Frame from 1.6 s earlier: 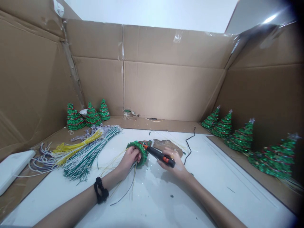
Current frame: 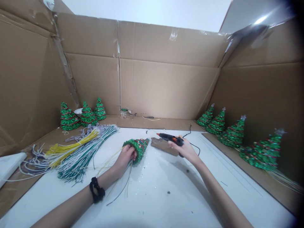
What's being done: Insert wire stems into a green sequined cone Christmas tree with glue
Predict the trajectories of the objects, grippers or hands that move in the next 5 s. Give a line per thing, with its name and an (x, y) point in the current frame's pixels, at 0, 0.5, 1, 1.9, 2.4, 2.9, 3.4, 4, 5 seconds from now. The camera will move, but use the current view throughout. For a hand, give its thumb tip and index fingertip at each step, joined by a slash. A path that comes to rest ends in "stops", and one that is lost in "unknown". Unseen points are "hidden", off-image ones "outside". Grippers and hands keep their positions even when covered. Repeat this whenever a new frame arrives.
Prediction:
black hot glue gun: (171, 139) (183, 142) (190, 137) (190, 134) (173, 149) (170, 156) (173, 158) stops
wooden-handled awl: hidden hidden hidden hidden (174, 145) (175, 152) (164, 147) (149, 140) hidden
right hand: (167, 143)/(171, 147) (181, 136)/(183, 148) (188, 134)/(187, 137) (185, 141)/(185, 137) (182, 158)/(171, 146) (181, 164)/(172, 150) (143, 138)/(143, 142) (140, 144)/(142, 145) (140, 145)/(145, 150)

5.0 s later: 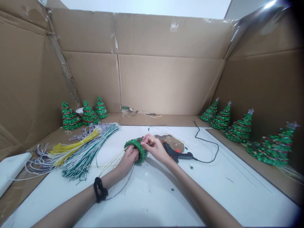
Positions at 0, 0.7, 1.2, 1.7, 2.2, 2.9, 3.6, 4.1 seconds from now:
green sequined cone Christmas tree with wire stems: (138, 149) (131, 153) (130, 154) (129, 155) (129, 155) (129, 156) (129, 156) (127, 155)
wooden-handled awl: hidden (142, 147) (137, 145) (135, 146) (135, 147) (134, 146) (134, 143) (131, 145)
left hand: (142, 148)/(139, 150) (130, 151)/(128, 154) (130, 150)/(132, 149) (130, 151)/(132, 151) (129, 151)/(130, 154) (129, 152)/(129, 155) (129, 152)/(131, 153) (124, 151)/(129, 147)
right hand: (141, 142)/(146, 148) (132, 144)/(126, 143) (127, 150)/(122, 144) (127, 152)/(122, 146) (128, 152)/(122, 145) (128, 151)/(123, 145) (127, 146)/(121, 146) (122, 149)/(120, 142)

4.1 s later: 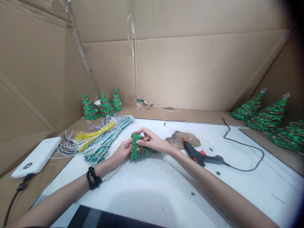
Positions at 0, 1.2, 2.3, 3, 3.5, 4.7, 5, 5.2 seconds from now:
green sequined cone Christmas tree with wire stems: (142, 148) (141, 148) (141, 156) (141, 157) (139, 155) (147, 151) (153, 147) (153, 146)
wooden-handled awl: (146, 139) (145, 139) (141, 143) (143, 146) (144, 147) (165, 127) (169, 135) (180, 135)
left hand: (138, 145)/(143, 141) (137, 145)/(142, 141) (134, 146)/(140, 143) (133, 146)/(139, 149) (131, 144)/(138, 147) (136, 141)/(143, 145) (145, 140)/(153, 143) (147, 143)/(155, 145)
right hand: (136, 143)/(134, 135) (135, 144)/(131, 133) (131, 148)/(129, 137) (132, 151)/(130, 139) (130, 150)/(130, 139) (152, 120)/(150, 130) (168, 135)/(169, 133) (185, 143)/(181, 141)

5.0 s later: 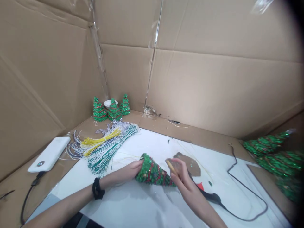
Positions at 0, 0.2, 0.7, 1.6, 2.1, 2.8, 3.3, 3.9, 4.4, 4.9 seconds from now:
green sequined cone Christmas tree with wire stems: (153, 173) (153, 172) (155, 171) (152, 169) (150, 169) (149, 167) (150, 175) (151, 176) (152, 173) (152, 169)
wooden-handled awl: (171, 167) (183, 173) (159, 187) (156, 179) (155, 175) (157, 161) (144, 158) (146, 171) (163, 158) (162, 180)
left hand: (147, 165)/(154, 167) (148, 168)/(156, 170) (150, 169)/(158, 171) (149, 169)/(158, 176) (149, 169)/(158, 176) (149, 170)/(154, 180) (144, 176)/(147, 184) (140, 185)/(140, 188) (146, 175)/(146, 183) (150, 171)/(156, 173)
right hand: (171, 170)/(171, 163) (186, 186)/(182, 179) (167, 191)/(157, 203) (168, 178)/(156, 187) (166, 169)/(154, 182) (147, 164)/(152, 158) (146, 166)/(140, 160) (145, 175)/(140, 171) (162, 161)/(160, 164) (157, 179)/(153, 177)

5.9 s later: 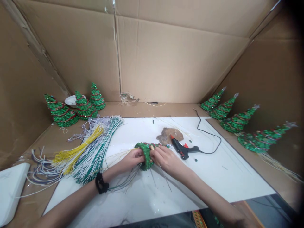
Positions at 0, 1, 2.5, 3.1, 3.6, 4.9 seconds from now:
wooden-handled awl: (155, 154) (155, 151) (168, 160) (163, 163) (158, 159) (152, 156)
left hand: (150, 158)/(154, 156) (149, 156)/(152, 157) (147, 150)/(150, 147) (147, 150)/(151, 148) (147, 148)/(151, 145) (144, 141)/(146, 151)
right hand: (154, 155)/(152, 157) (156, 155)/(151, 155) (174, 162)/(168, 160) (163, 164)/(162, 168) (158, 161)/(164, 170) (153, 156)/(157, 168)

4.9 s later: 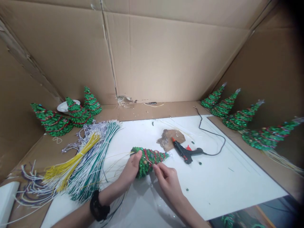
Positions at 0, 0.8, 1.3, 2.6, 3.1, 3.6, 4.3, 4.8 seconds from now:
wooden-handled awl: (153, 165) (159, 162) (162, 171) (157, 173) (162, 175) (157, 170) (165, 168) (179, 172)
left hand: (144, 150)/(146, 160) (143, 150)/(151, 157) (146, 153)/(148, 164) (145, 153)/(153, 157) (145, 156)/(149, 151) (145, 153)/(149, 154) stops
right hand: (154, 165)/(159, 178) (160, 163)/(160, 177) (163, 171)/(164, 181) (157, 172)/(153, 171) (156, 169)/(155, 169) (155, 168)/(154, 170) (165, 171)/(159, 167) (176, 161)/(171, 161)

